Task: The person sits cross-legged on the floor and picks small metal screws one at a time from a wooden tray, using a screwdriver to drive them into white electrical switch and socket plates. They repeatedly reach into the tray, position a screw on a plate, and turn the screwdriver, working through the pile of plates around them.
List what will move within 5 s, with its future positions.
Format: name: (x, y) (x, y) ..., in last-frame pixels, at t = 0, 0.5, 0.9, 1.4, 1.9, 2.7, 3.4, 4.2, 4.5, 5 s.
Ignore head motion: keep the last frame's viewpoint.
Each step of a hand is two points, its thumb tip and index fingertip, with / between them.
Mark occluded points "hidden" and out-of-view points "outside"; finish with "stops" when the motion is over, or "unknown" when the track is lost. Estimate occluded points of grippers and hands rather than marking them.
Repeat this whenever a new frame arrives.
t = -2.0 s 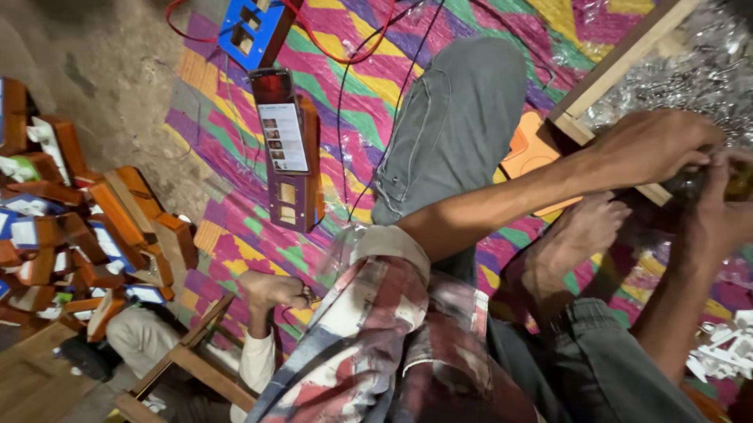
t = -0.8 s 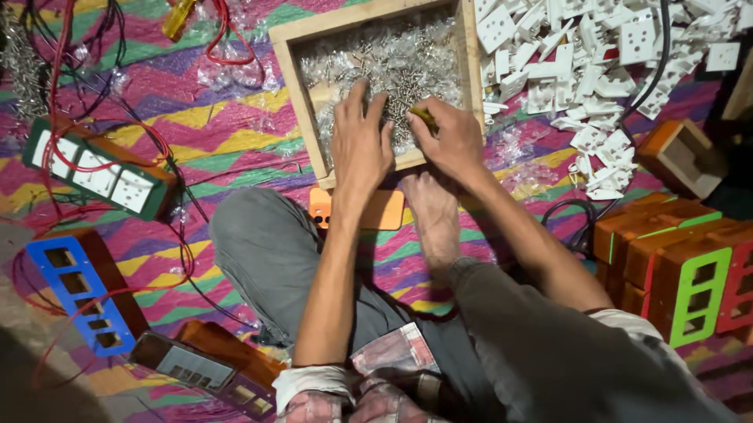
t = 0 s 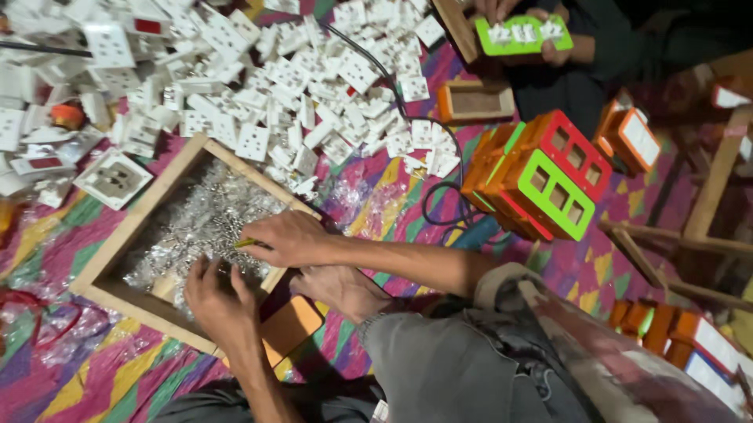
yellow-handled screwdriver: (246, 243) (245, 241) (246, 240) (249, 238) (246, 248) (236, 259) (244, 249) (247, 249) (248, 248) (253, 239)
left hand: (234, 268)/(217, 259) (232, 264)/(214, 257) (233, 262)/(213, 254) (242, 266)/(236, 255) (248, 265)/(243, 257) (245, 265)/(227, 265) (230, 268)/(224, 265) (232, 272)/(221, 263) (233, 274)/(219, 263) (236, 270)/(222, 269)
right hand: (247, 253)/(249, 242) (247, 252)/(247, 240) (247, 250)/(246, 240) (239, 255)/(226, 238) (257, 255)/(229, 249) (243, 268)/(235, 258) (235, 266)/(228, 256) (240, 279)/(240, 256) (239, 281)/(244, 262) (240, 268)/(236, 255)

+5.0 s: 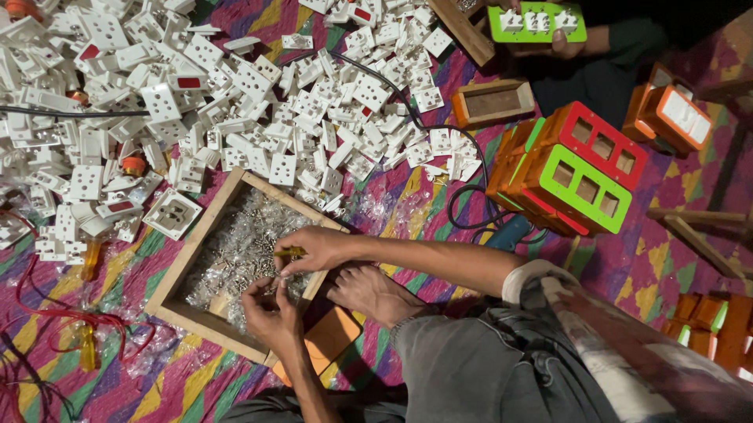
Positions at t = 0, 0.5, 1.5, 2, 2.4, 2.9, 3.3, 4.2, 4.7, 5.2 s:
yellow-handled screwdriver: (292, 251) (291, 264) (290, 260) (290, 262) (291, 258) (284, 275) (284, 278) (287, 279) (291, 276) (295, 272)
left hand: (280, 282)/(267, 282) (280, 282)/(266, 275) (280, 280)/(279, 278) (278, 280)/(276, 282) (279, 278)/(278, 275) (257, 286)/(255, 283) (261, 287)/(260, 279) (269, 293)/(259, 286) (250, 302)/(250, 297) (273, 295)/(270, 293)
right hand: (283, 279)/(278, 268) (286, 284)/(287, 270) (279, 281)/(275, 271) (285, 284)/(280, 269) (285, 275)/(286, 265) (290, 278)/(261, 263) (296, 278)/(269, 268) (290, 289)/(275, 280) (327, 178)/(327, 173) (283, 291)/(278, 285)

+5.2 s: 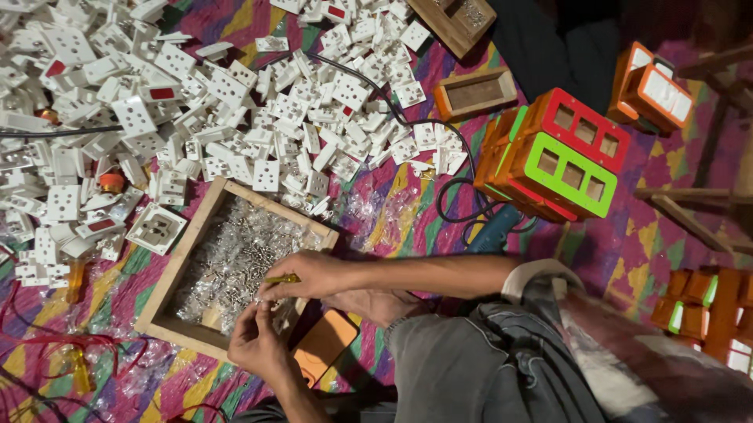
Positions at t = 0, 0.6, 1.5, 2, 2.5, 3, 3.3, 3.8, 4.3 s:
yellow-handled screwdriver: (282, 278) (280, 270) (283, 262) (280, 266) (278, 270) (289, 262) (288, 250) stops
left hand: (262, 303)/(259, 301) (263, 297)/(263, 295) (269, 292)/(261, 289) (272, 294)/(269, 290) (273, 285)/(272, 288) (273, 285)/(268, 285) (268, 275)/(269, 276) (272, 269)/(274, 267) (274, 267)/(274, 265)
right hand: (271, 299)/(267, 292) (269, 295)/(261, 287) (273, 285)/(270, 281) (269, 289)/(268, 279) (270, 285)/(278, 277) (289, 270)/(283, 269) (282, 271)/(279, 267) (279, 269)/(283, 263) (279, 262)/(284, 257)

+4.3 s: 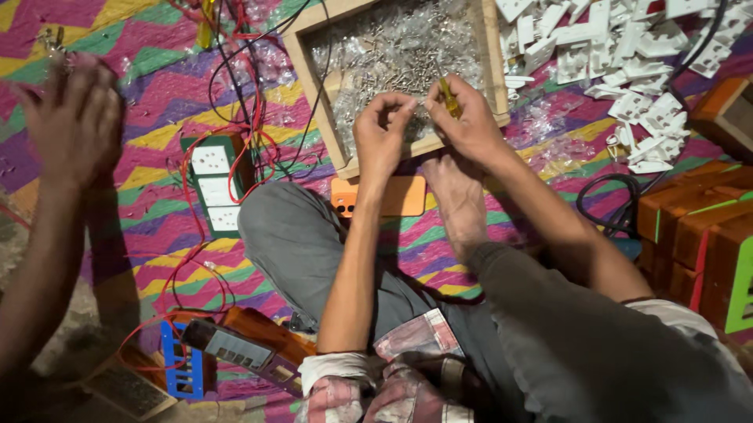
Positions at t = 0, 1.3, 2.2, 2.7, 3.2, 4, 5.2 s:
yellow-handled screwdriver: (449, 99) (451, 97) (453, 105) (534, 87) (469, 105) (419, 107) (423, 103)
left hand: (411, 104)/(411, 102) (417, 109)/(415, 106) (398, 105)/(398, 104) (370, 98)/(371, 85) (385, 111)/(381, 108) (381, 114)/(378, 112) (389, 123)/(369, 122)
right hand: (426, 104)/(432, 104) (420, 110)/(423, 106) (425, 113)/(426, 117) (506, 72)/(506, 72) (439, 102)/(441, 87) (392, 118)/(393, 104) (398, 111)/(396, 112)

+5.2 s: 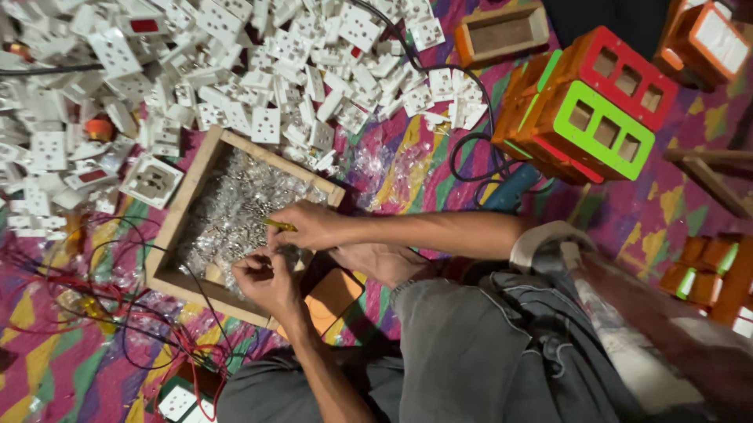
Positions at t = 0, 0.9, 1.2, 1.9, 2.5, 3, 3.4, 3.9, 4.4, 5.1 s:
yellow-handled screwdriver: (280, 224) (281, 224) (285, 221) (285, 220) (285, 224) (284, 230) (283, 225) (404, 44) (415, 69) hidden
left hand: (276, 252)/(261, 266) (267, 253)/(257, 260) (276, 250)/(264, 265) (268, 247)/(269, 245) (265, 252)/(269, 254) (263, 253)/(266, 256) (266, 254)/(260, 260) (266, 252)/(255, 264) (267, 255)/(254, 262) (278, 249)/(258, 250)
right hand: (266, 246)/(269, 246) (268, 252)/(266, 246) (269, 238)/(273, 237) (267, 246)/(272, 239) (268, 248)/(260, 241) (270, 254)/(265, 246) (269, 241)/(262, 227) (398, 50)/(395, 26) (423, 42)/(407, 46) (295, 230)/(289, 224)

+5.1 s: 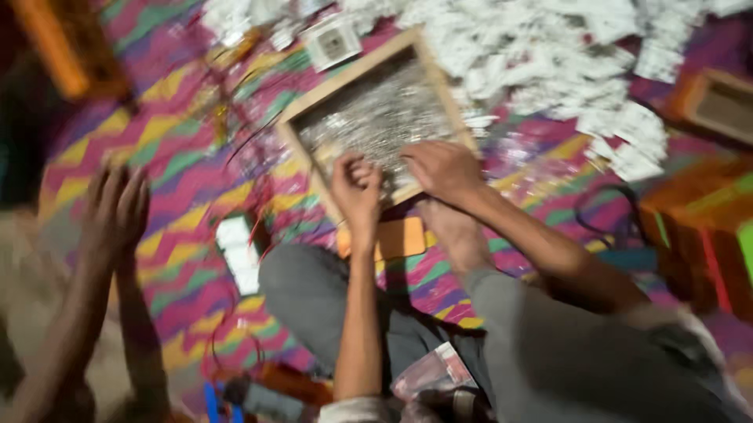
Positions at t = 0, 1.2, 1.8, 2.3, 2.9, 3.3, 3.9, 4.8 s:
yellow-handled screwdriver: (219, 123) (219, 123) (226, 125) (232, 174) (465, 106) (461, 110) (435, 146) (428, 156)
left hand: (375, 168)/(361, 157) (243, 138)/(232, 139) (225, 116)/(211, 118) (234, 187)/(234, 187) (357, 172)/(342, 159) (356, 180)/(347, 169) (384, 164)/(383, 162) (398, 161)/(400, 158)
right hand: (407, 161)/(406, 153) (411, 152)/(408, 145) (410, 154)/(408, 149) (406, 159)/(405, 149) (454, 104)/(446, 107) (448, 111)/(443, 114) (413, 150)/(406, 140) (411, 162)/(414, 157)

